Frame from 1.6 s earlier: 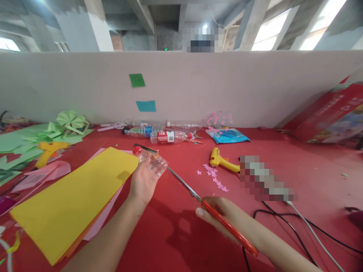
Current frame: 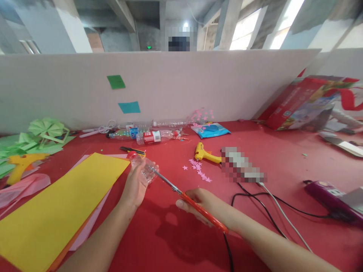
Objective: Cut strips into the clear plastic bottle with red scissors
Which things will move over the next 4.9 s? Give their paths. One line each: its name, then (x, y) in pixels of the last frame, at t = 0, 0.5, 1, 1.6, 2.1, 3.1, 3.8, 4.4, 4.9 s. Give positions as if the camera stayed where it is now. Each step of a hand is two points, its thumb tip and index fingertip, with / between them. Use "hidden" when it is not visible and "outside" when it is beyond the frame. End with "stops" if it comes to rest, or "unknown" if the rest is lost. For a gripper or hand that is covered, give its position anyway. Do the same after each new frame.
clear plastic bottle top with red cap: (143, 167) (140, 167) (143, 168) (142, 168) (142, 166) (148, 168) (150, 170) stops
left hand: (147, 161)/(146, 161) (142, 160)/(141, 159) (144, 161)/(142, 159) (144, 161)/(143, 159) (144, 162)/(141, 160) (149, 166)/(146, 160) (154, 170)/(151, 161) (159, 170)/(154, 163) (159, 169)/(153, 162)
right hand: (171, 206)/(194, 212) (172, 207)/(188, 219) (171, 206)/(187, 220) (170, 206)/(187, 220) (169, 204)/(188, 218) stops

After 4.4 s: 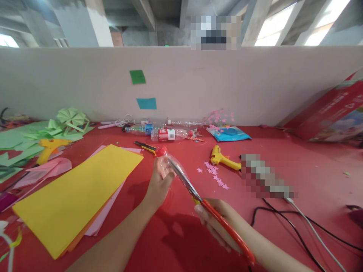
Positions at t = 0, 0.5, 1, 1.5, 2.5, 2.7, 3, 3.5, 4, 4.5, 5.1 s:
clear plastic bottle top with red cap: (169, 168) (169, 168) (169, 168) (169, 169) (160, 162) (159, 163) (159, 163) (153, 163) (160, 165) stops
left hand: (176, 169)/(171, 160) (176, 168)/(170, 160) (177, 168)/(171, 162) (178, 168)/(171, 161) (158, 157)/(158, 153) (159, 159)/(158, 156) (159, 159)/(158, 155) (154, 156)/(155, 157) (161, 156)/(160, 157) stops
right hand: (189, 203)/(205, 223) (188, 205)/(207, 223) (192, 204)/(206, 223) (192, 200)/(206, 220) (190, 201)/(209, 215) (188, 205)/(210, 216) (189, 203)/(208, 215) (190, 217)/(213, 225) (188, 211)/(208, 227) stops

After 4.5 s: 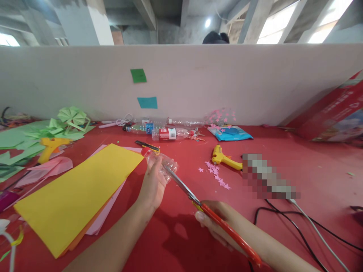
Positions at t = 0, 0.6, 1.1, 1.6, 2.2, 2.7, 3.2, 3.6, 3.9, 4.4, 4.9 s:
clear plastic bottle top with red cap: (161, 164) (161, 164) (161, 164) (164, 164) (168, 167) (171, 169) (171, 169) (173, 171) (174, 171) (173, 170) (160, 162)
red-handled scissors: (209, 212) (209, 212) (208, 211) (208, 210) (209, 208) (210, 209) (211, 209) (211, 208) (211, 208) (210, 206) (211, 204)
left hand: (162, 156)/(162, 156) (162, 156)/(161, 156) (162, 156)/(161, 155) (167, 160)/(164, 158) (172, 164)/(167, 158) (175, 167)/(170, 159) (176, 168)/(170, 160) (181, 169)/(176, 163) (182, 169)/(177, 164) (184, 176)/(173, 156) (162, 161)/(159, 155)
right hand: (189, 213)/(211, 227) (190, 211)/(211, 226) (187, 211)/(210, 225) (188, 209)/(205, 226) (190, 205)/(208, 225) (190, 206)/(208, 224) (188, 206)/(208, 223) (193, 202)/(206, 222) (190, 205)/(209, 224) (191, 202)/(207, 221) (192, 203)/(209, 219)

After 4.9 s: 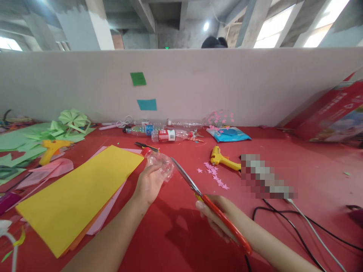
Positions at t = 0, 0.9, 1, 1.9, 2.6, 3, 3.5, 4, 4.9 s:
clear plastic bottle top with red cap: (159, 162) (153, 162) (153, 162) (159, 166) (158, 166) (158, 166) (161, 166) (164, 167) (167, 169)
red-handled scissors: (209, 203) (208, 207) stops
left hand: (162, 162)/(158, 156) (150, 157)/(153, 156) (151, 158)/(153, 157) (161, 158)/(160, 158) (161, 158)/(159, 158) (160, 157)/(159, 158) (163, 159)/(160, 158) (166, 160)/(162, 159) (170, 165)/(167, 161)
right hand: (190, 202)/(207, 219) (191, 209)/(213, 219) (191, 208)/(214, 218) (188, 212)/(208, 227) (187, 210)/(209, 225) (187, 213)/(211, 223) (188, 211)/(209, 224) (187, 210)/(207, 225) (187, 206)/(206, 223)

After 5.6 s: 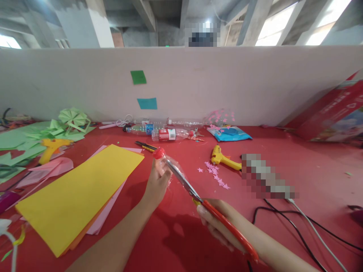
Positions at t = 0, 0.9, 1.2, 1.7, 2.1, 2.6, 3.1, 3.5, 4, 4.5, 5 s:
clear plastic bottle top with red cap: (168, 169) (167, 169) (168, 169) (171, 171) (162, 165) (157, 163) (153, 161) (152, 162) (158, 166) stops
left hand: (174, 165)/(171, 161) (174, 165)/(171, 162) (175, 167)/(172, 161) (179, 168)/(174, 162) (168, 161)/(163, 158) (157, 156)/(159, 155) (149, 155)/(151, 155) (154, 156)/(152, 156) (160, 157)/(158, 159) stops
right hand: (192, 203)/(208, 223) (192, 204)/(208, 224) (193, 203)/(206, 223) (189, 204)/(207, 221) (192, 205)/(205, 227) (191, 206)/(212, 219) (192, 213)/(212, 218) (192, 210)/(215, 219) (189, 213)/(210, 226) (190, 211)/(208, 229) (189, 211)/(207, 227)

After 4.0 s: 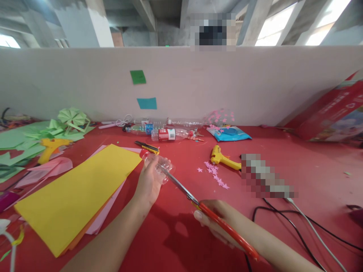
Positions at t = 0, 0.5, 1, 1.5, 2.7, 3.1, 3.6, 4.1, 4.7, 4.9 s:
clear plastic bottle top with red cap: (157, 166) (158, 166) (159, 166) (157, 165) (164, 168) (167, 169) (166, 168) (167, 169) (166, 169) (164, 168)
left hand: (159, 157)/(158, 158) (160, 156)/(158, 159) (160, 157)/(159, 158) (159, 156)/(157, 158) (167, 162)/(163, 158) (170, 162)/(166, 160) (170, 163)/(166, 159) (173, 164)/(170, 160) (172, 165)/(169, 160) (167, 161)/(163, 158)
right hand: (188, 213)/(209, 226) (189, 210)/(207, 229) (188, 211)/(206, 227) (188, 210)/(207, 225) (187, 208)/(205, 224) (188, 206)/(205, 222) (187, 205)/(204, 222) (188, 205)/(207, 222) (190, 205)/(204, 224) (192, 208)/(205, 227)

